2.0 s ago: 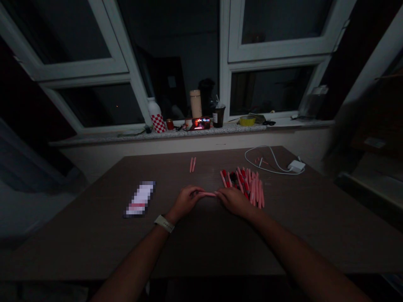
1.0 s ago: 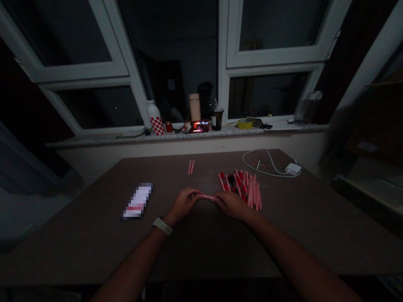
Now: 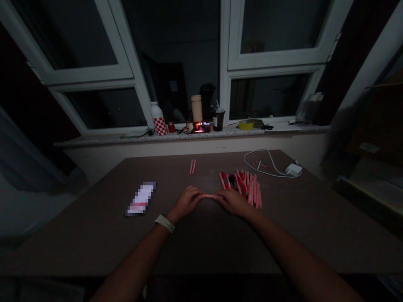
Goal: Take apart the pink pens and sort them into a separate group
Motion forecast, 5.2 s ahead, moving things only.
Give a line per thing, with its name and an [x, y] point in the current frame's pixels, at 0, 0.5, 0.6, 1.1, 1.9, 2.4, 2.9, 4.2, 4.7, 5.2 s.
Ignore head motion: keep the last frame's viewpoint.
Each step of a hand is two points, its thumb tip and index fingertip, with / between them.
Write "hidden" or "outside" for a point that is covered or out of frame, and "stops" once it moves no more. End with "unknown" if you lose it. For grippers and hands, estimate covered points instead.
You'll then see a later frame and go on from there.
pink pen: [210, 196] [188, 174] [183, 170] [188, 167] stops
pink pen (barrel): [222, 181] [222, 181] [222, 181] [222, 181] [222, 181] [218, 181] [209, 186] [211, 185] [214, 187] [215, 187]
left hand: [205, 196]/[207, 196] [183, 178]/[184, 178] [181, 175]/[181, 175] [187, 171]/[183, 172] [223, 186]/[219, 189] [224, 186]/[217, 188] [210, 188]/[205, 193] [212, 192]/[212, 193] [212, 194]/[212, 194] [212, 195]/[212, 197]
right hand: [214, 198]/[214, 200] [222, 186]/[222, 181] [222, 188]/[221, 183] [219, 192]/[217, 190] [220, 192]/[219, 194] [221, 192]/[219, 193] [220, 192]/[219, 194] [216, 188]/[216, 190] [217, 185]/[219, 189] [217, 184]/[220, 189]

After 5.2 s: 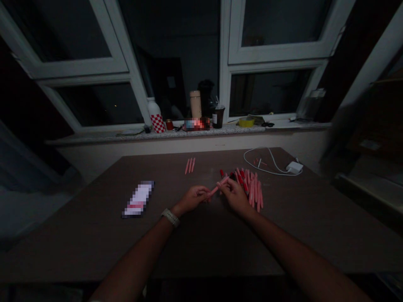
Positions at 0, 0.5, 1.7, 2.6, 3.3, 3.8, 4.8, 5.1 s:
pink pen (barrel): [217, 188] [217, 188] [204, 185] [206, 190] [208, 192] [206, 188] stops
left hand: [213, 194]/[212, 197] [215, 195]/[214, 196] [203, 181]/[205, 177] [201, 179]/[203, 181] stops
right hand: [217, 183]/[220, 188] [215, 186]/[218, 190] [209, 197]/[207, 200] [210, 197]/[208, 205] [210, 195]/[205, 202] [210, 197]/[210, 199] [210, 192]/[210, 199] [211, 190]/[209, 196]

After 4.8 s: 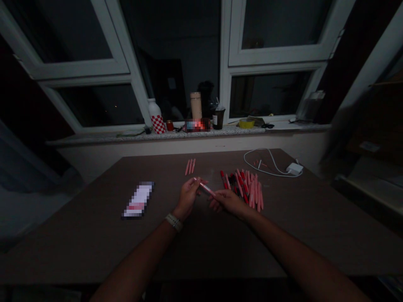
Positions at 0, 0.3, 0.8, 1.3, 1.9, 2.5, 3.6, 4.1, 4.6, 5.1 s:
pink pen (barrel): [207, 189] [206, 188] [207, 189] [207, 188] [207, 188] [206, 188] [193, 184] stops
left hand: [201, 179]/[203, 181] [201, 179]/[202, 182] [201, 178]/[202, 181] [201, 178]/[202, 181] [203, 179]/[203, 182] [200, 178]/[202, 181] [188, 175]/[190, 177] [191, 177]/[192, 179] [194, 177]/[194, 180] [195, 177]/[196, 180]
right hand: [211, 193]/[210, 200] [211, 192]/[210, 197] [212, 192]/[210, 198] [213, 191]/[214, 201] [213, 193]/[214, 201] [214, 194]/[213, 198] [218, 194]/[215, 193] [219, 195]/[213, 193] [219, 194]/[215, 192] [221, 193]/[218, 191]

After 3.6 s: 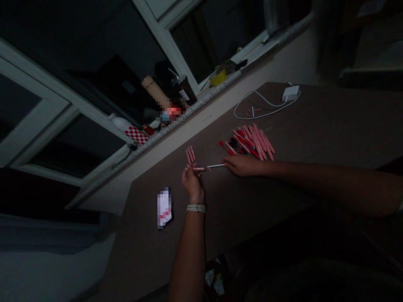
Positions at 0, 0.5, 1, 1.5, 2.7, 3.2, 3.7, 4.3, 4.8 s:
pink pen (barrel): [198, 169] [200, 169] [199, 169] [200, 169] [201, 171] [203, 171] [208, 176] [202, 170] [211, 167]
left hand: [189, 165]/[192, 166] [192, 165]/[195, 166] [194, 164]/[197, 165] [195, 163]/[199, 165] [199, 162]/[198, 165] [200, 165]/[196, 165] [204, 168]/[203, 170] [208, 167]/[207, 165] [218, 168]/[218, 165]
right hand: [225, 165]/[222, 166] [226, 165]/[220, 166] [226, 165]/[222, 164] [227, 163]/[224, 162] [230, 162]/[229, 163] [230, 165]/[233, 164] [229, 165]/[232, 163] [224, 162]/[226, 161] [221, 168]/[218, 167]

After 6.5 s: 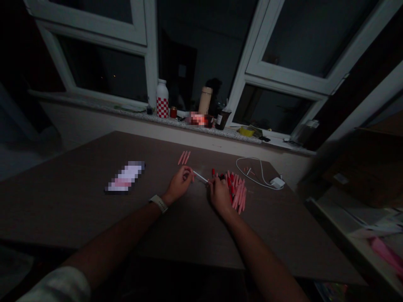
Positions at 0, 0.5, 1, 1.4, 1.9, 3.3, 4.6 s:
pink pen (barrel): [190, 174] [193, 174] [194, 176] [195, 175] [184, 182] [180, 182] [191, 183]
thin white pen refill: [201, 177] [217, 168] [217, 168] [213, 169] [215, 169] [216, 169] [212, 186]
left hand: [193, 173]/[193, 172] [197, 178]/[196, 176] [197, 180]/[196, 181] [198, 180]/[196, 178] [196, 174]/[194, 174] [184, 183]/[184, 184] [197, 184]/[195, 185]
right hand: [212, 183]/[210, 182] [220, 178]/[216, 176] [218, 176]/[216, 178] [215, 178]/[214, 180] [215, 178]/[214, 180] [215, 178]/[215, 180] [204, 185]/[207, 187]

